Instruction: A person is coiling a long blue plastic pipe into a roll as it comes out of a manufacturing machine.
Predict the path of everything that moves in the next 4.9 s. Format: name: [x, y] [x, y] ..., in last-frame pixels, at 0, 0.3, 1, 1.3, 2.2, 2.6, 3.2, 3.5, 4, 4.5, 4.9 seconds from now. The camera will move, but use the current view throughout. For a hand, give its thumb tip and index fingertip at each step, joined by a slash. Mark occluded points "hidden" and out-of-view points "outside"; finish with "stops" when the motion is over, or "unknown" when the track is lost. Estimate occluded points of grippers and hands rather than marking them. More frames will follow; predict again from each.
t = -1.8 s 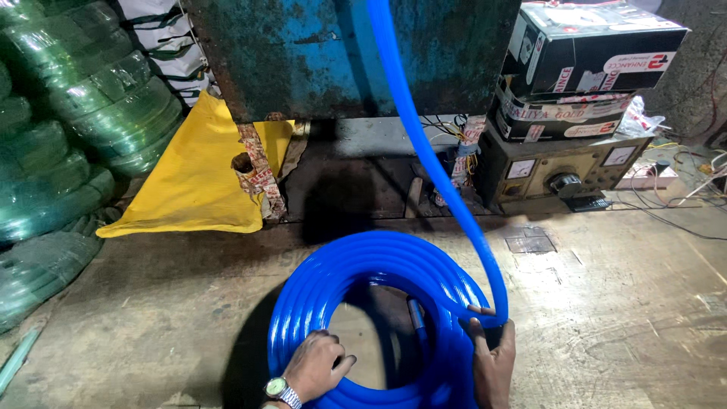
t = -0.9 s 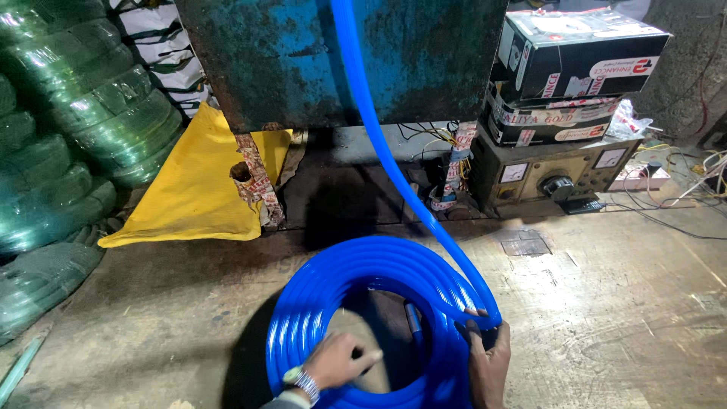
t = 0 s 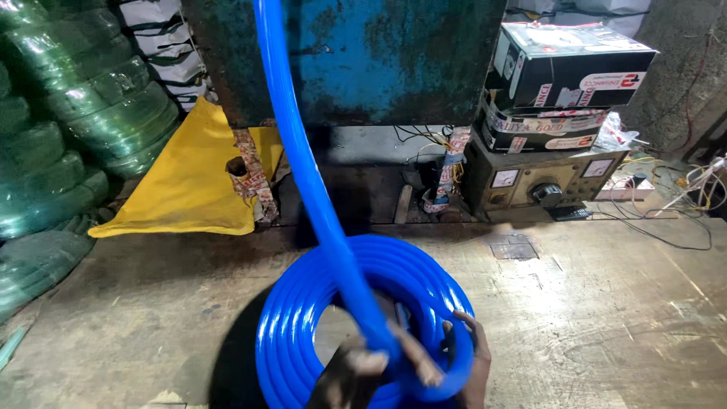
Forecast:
right hand: [438, 327]/[451, 315] [439, 338]/[445, 319] [427, 337]/[439, 326] [426, 337]/[438, 326] [429, 338]/[438, 323] [426, 340]/[434, 325] [428, 342]/[435, 326] [360, 393]/[364, 369] [355, 401]/[356, 376] [332, 400]/[344, 369] [312, 306]/[320, 285]

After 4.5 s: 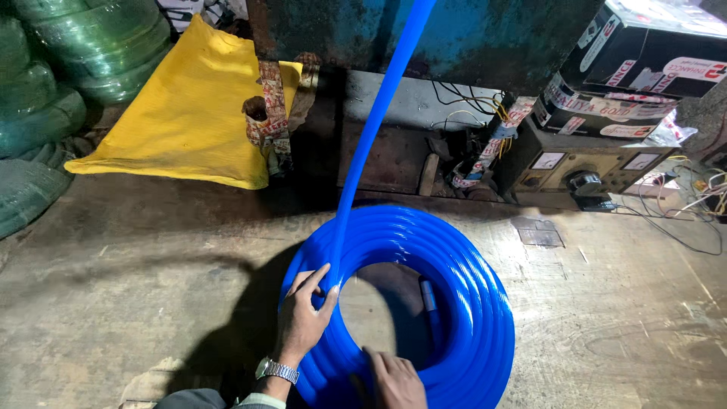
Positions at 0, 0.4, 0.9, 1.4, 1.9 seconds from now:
long blue plastic pipe: [389, 239] [386, 233] [373, 227] [378, 226] [393, 227]
right hand: [351, 378]/[363, 347] [343, 281]/[351, 258] [382, 75]/[404, 18] [508, 71]/[555, 60] [489, 193]/[500, 182]

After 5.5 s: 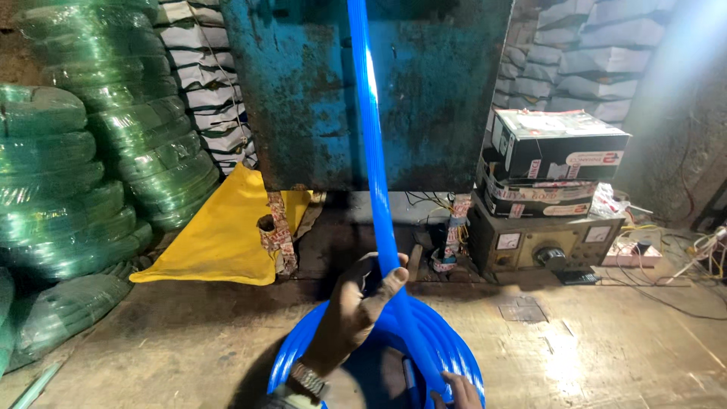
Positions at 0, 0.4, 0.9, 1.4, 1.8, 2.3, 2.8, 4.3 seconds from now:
long blue plastic pipe: [400, 316] [376, 317] [370, 312] [370, 315] [370, 317] [370, 316] [370, 318] [364, 317]
left hand: [401, 272]/[407, 264] [344, 303]/[363, 299] [350, 342]/[357, 351] [371, 359]/[374, 378] [375, 378]/[372, 396] [370, 393]/outside [352, 398]/outside [309, 363]/[313, 349]
right hand: [432, 391]/[442, 373] [442, 382]/[455, 358] [440, 376]/[447, 359] [448, 383]/[452, 371] [439, 395]/[451, 375] [438, 401]/[450, 377] outside/[454, 395] outside/[453, 397]

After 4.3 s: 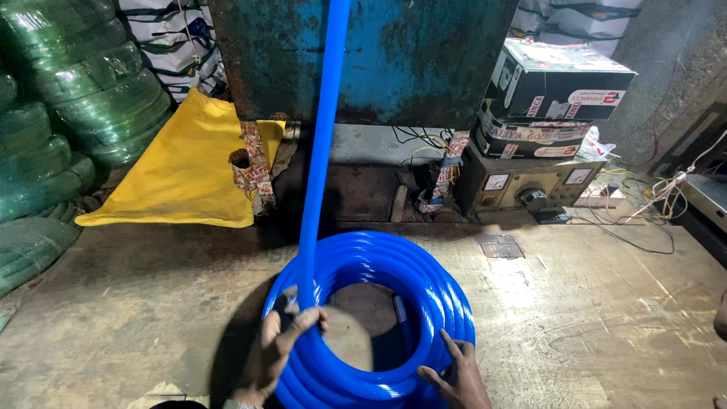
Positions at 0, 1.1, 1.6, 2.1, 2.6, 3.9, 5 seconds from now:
long blue plastic pipe: [363, 259] [356, 258] [354, 258] [355, 256] [354, 258] [331, 246] [344, 249]
left hand: [316, 309]/[317, 295] [292, 298]/[303, 299] [293, 299]/[297, 307] [296, 302]/[284, 288] [300, 300]/[289, 291] [296, 300]/[290, 289] [296, 303]/[301, 289]
right hand: [419, 365]/[443, 329] [427, 357]/[444, 330] [362, 385]/[365, 372] [351, 389]/[340, 374] [351, 384]/[336, 372] [305, 107]/[333, 67] [417, 179]/[422, 166]

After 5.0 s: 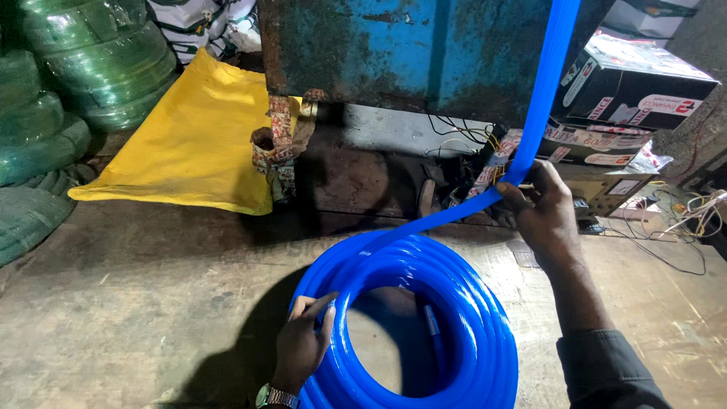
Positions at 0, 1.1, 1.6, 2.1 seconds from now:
right hand: [499, 185]/[507, 171] [494, 233]/[501, 222] [498, 248]/[504, 236] [500, 251]/[506, 237]

